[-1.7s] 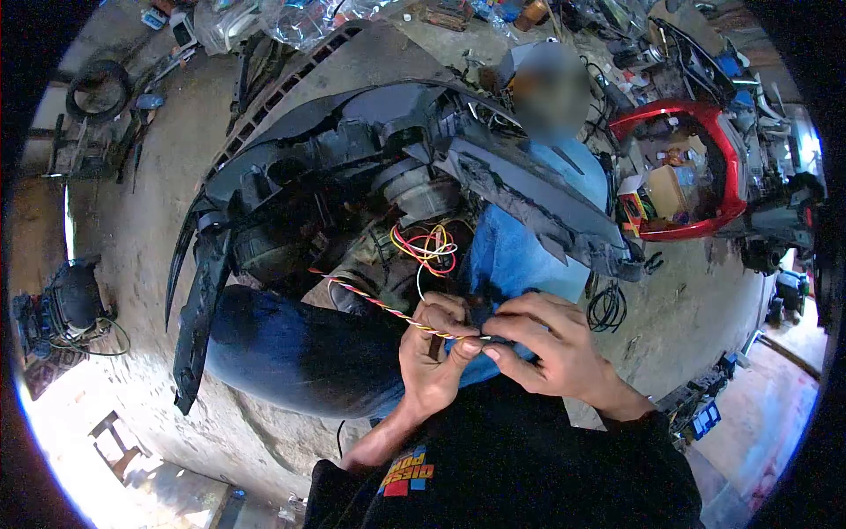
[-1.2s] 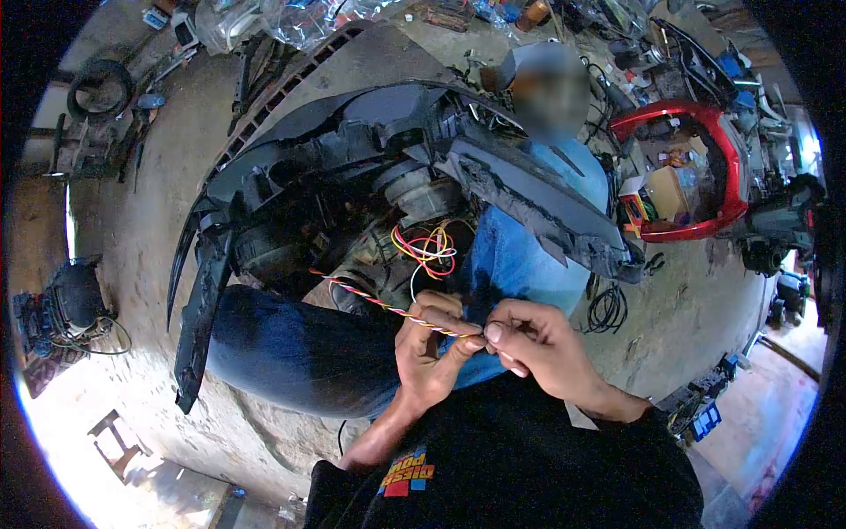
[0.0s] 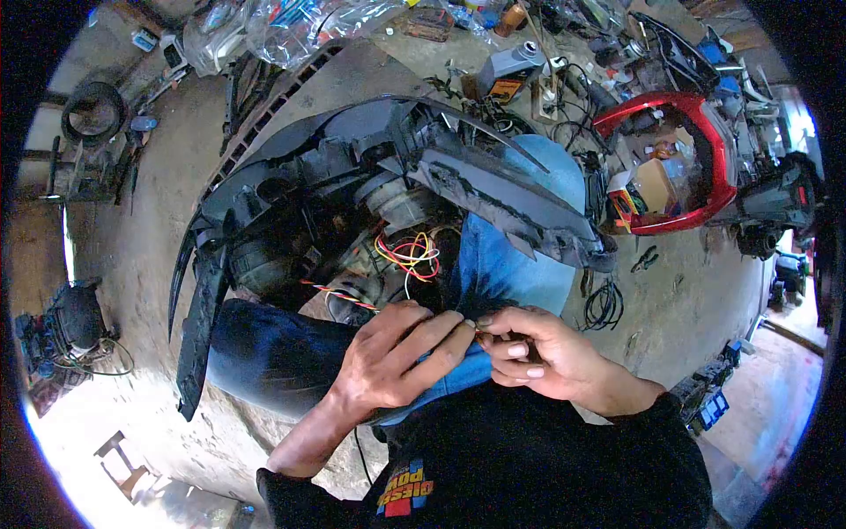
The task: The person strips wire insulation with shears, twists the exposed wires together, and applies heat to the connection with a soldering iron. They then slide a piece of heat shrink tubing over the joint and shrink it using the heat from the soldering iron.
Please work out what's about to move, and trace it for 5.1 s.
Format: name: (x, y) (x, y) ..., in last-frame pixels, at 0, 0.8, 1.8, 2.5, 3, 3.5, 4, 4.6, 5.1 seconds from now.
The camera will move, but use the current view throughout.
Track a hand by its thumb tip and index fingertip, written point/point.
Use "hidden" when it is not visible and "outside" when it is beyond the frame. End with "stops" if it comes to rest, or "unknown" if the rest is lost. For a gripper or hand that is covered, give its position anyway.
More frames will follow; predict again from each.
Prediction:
twisted multicolored wires: (360, 303) (357, 298) (351, 299) (388, 300) (401, 295) stops
blue soldering iron: hidden hidden hidden (593, 272) (593, 272) (546, 277) (555, 293) (563, 297) (563, 297)
left hand: (445, 353)/(466, 329) (455, 335)/(462, 323) (448, 335)/(457, 328) (452, 339)/(447, 321) (456, 336)/(447, 325) (457, 351)/(450, 340) (453, 348)/(442, 335) (452, 351)/(436, 337) (445, 346)/(425, 332)
right hand: (491, 320)/(490, 345) (479, 345)/(487, 323) (482, 321)/(487, 351) (485, 320)/(475, 344) (605, 278)/(594, 309) (543, 291)/(554, 287) (549, 309)/(559, 309) (597, 343)/(605, 344) (613, 326)/(620, 327)

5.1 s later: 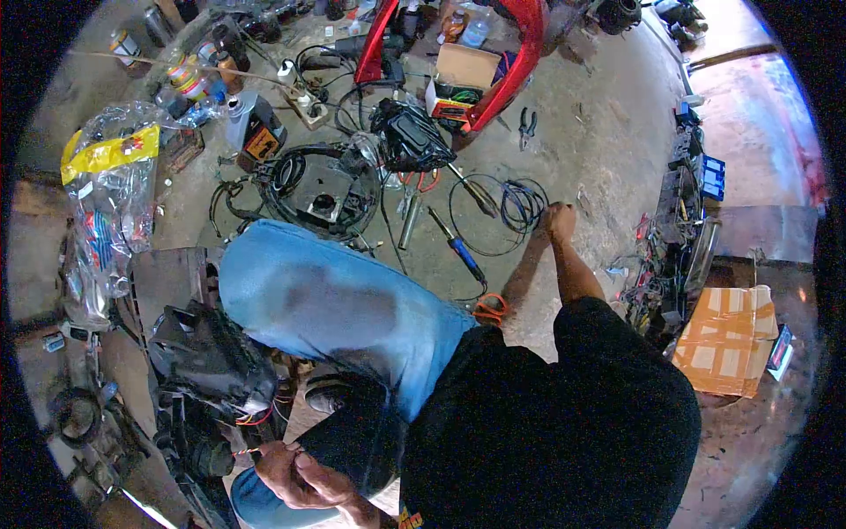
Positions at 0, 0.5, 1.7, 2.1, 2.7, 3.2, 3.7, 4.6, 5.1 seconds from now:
blue soldering iron: (460, 249) (460, 249) (460, 249) (460, 249) (460, 249) (460, 249) (460, 249) (440, 235) (440, 227)
coiled black cable: (524, 205) (522, 202) (522, 201) (550, 106) (476, 168) (546, 131) (583, 214) (539, 230) (539, 230)
left hand: (296, 457)/(291, 448) (296, 453)/(293, 447) (297, 452)/(296, 448) (292, 458)/(293, 449) (290, 473)/(290, 459) (294, 466)/(297, 458) (290, 469)/(297, 458) stops
right hand: (549, 209)/(557, 203) (590, 165)/(597, 157) (542, 149)/(550, 148) (577, 76)/(572, 68) (424, 207)/(406, 196) (688, 63)/(686, 57) (536, 319)/(528, 316) (451, 250)/(456, 233) (452, 244)/(458, 226)

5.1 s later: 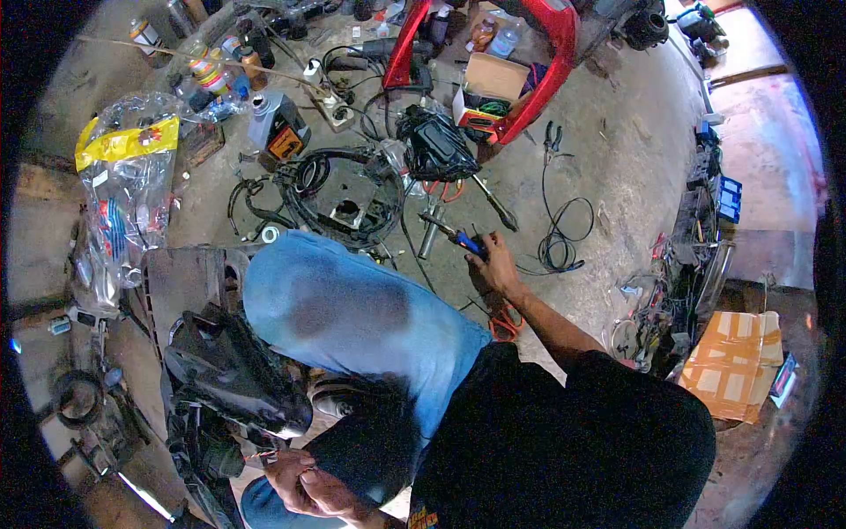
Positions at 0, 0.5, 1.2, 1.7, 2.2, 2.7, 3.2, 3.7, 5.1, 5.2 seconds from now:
twisted multicolored wires: (262, 455) (270, 457) (285, 456) (246, 459) (247, 449) (259, 448) (261, 458) (259, 454) (254, 451) (254, 449)
coiled black cable: (559, 247) (557, 250) (479, 297) (358, 448) (374, 440) (377, 417) (385, 397) (388, 387) (472, 311) (472, 311)
left hand: (302, 475)/(307, 463) (304, 481)/(302, 466) (304, 493)/(293, 482) (290, 477)/(287, 459) (283, 459)/(286, 445) (281, 459)/(281, 447) (280, 458)/(279, 446) (274, 454)/(274, 442) (270, 450)/(259, 438) (267, 450)/(258, 436)
right hand: (473, 257)/(480, 239) (528, 266)/(521, 270) (373, 521)/(355, 508) (302, 499)/(284, 488) (310, 481)/(291, 466) (323, 476)/(307, 465) (326, 469)/(314, 463) (317, 460)/(301, 452) (463, 245)/(460, 244) (500, 207)/(502, 204)

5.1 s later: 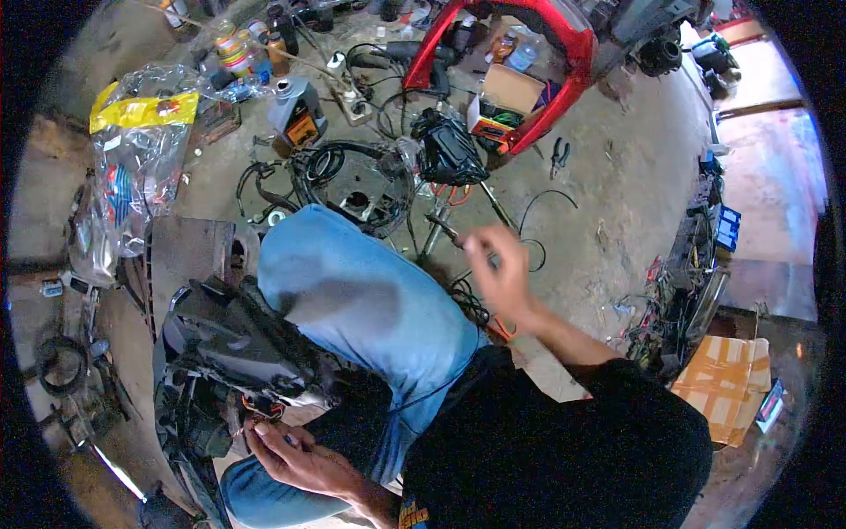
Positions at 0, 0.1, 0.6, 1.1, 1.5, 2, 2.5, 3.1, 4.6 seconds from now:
twisted multicolored wires: (243, 430) (243, 427) (242, 429) (237, 435) (234, 443) stops
orange-handled shears: (501, 325) (501, 325) (527, 336) (551, 346) (316, 513) (279, 495) (290, 486) (297, 484) (375, 449)
left hand: (260, 430)/(249, 417) (257, 429)/(249, 415) (260, 419)/(247, 411) (254, 428)/(251, 418) (251, 437)/(245, 426) (243, 435)/(238, 427) (247, 432)/(236, 422) (245, 432)/(232, 424) (237, 437)/(231, 424)
right hand: (472, 242)/(469, 241) (507, 213)/(509, 210) (510, 329)/(514, 313) (556, 320)/(566, 302) (389, 462)/(398, 417) (350, 465)/(345, 425) (350, 462)/(345, 429) (337, 474)/(348, 435) (397, 458)/(402, 416)

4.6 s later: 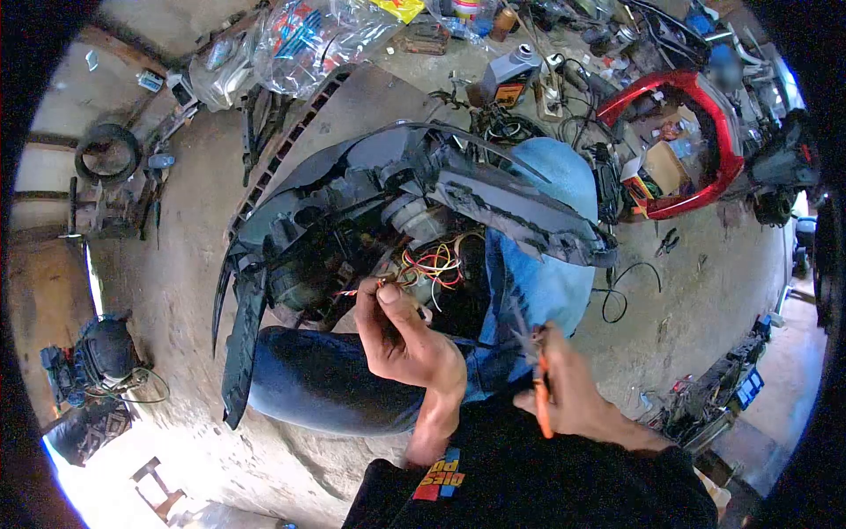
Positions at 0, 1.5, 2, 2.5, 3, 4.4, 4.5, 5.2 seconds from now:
orange-handled shears: (538, 364) (544, 370) (581, 361) stops
left hand: (381, 289)/(370, 275) (384, 284)/(372, 269) (374, 297)/(367, 278) (364, 309)/(350, 290) (376, 315)/(345, 293) (368, 319)/(347, 302) (374, 322)/(345, 303) (462, 325)/(420, 281)
right hand: (510, 394)/(537, 355) (517, 371)/(540, 346) (579, 362)/(587, 367) (616, 192)/(619, 183) (598, 163)/(600, 154) (570, 374)/(558, 351) (628, 321)/(616, 309) (644, 287)/(641, 283)

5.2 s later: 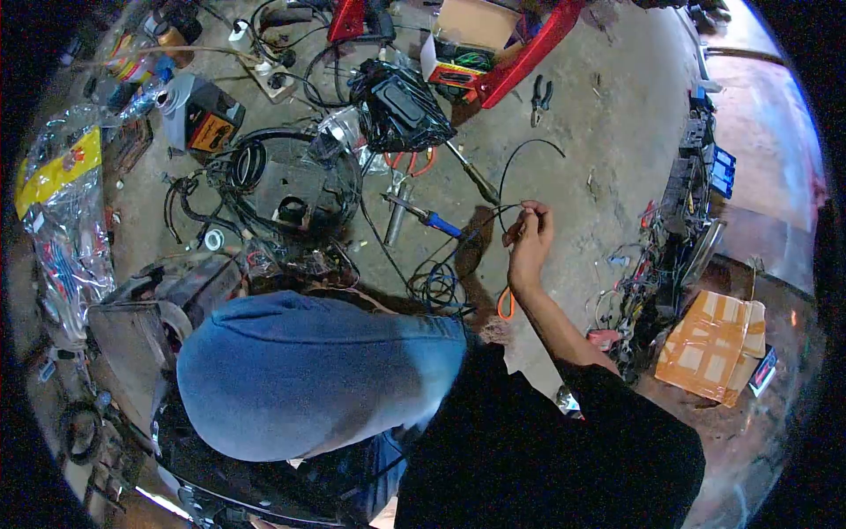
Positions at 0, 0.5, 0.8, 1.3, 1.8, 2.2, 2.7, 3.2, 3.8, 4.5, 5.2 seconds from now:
twisted multicolored wires: hidden hidden hidden (268, 519) (269, 509) (267, 511) (266, 515) (265, 522) (255, 519) (242, 516) (241, 517)
black headlight assembly: (218, 476) (223, 470) (225, 452) (216, 435) stops
short black heat shrink tube: hidden hidden hidden hidden hidden hidden hidden hidden (377, 352) (299, 513) (313, 520)
left hand: (305, 517)/(256, 516) (281, 519)/(269, 503) (292, 518)/(281, 499) (282, 525)/(287, 508) (279, 514)/(286, 501) (278, 515)/(282, 502) (282, 521)/(280, 506) (278, 528)/(281, 512) (260, 522)/(252, 500) (249, 524)/(242, 509) (245, 524)/(245, 512)
right hand: (530, 210)/(523, 206) outside outside (358, 143)/(347, 130) (345, 148)/(337, 139) (336, 150)/(335, 136) (332, 156)/(332, 144) (343, 151)/(339, 133) (409, 353)/(386, 300) (307, 514)/(291, 507) (321, 521)/(301, 511)

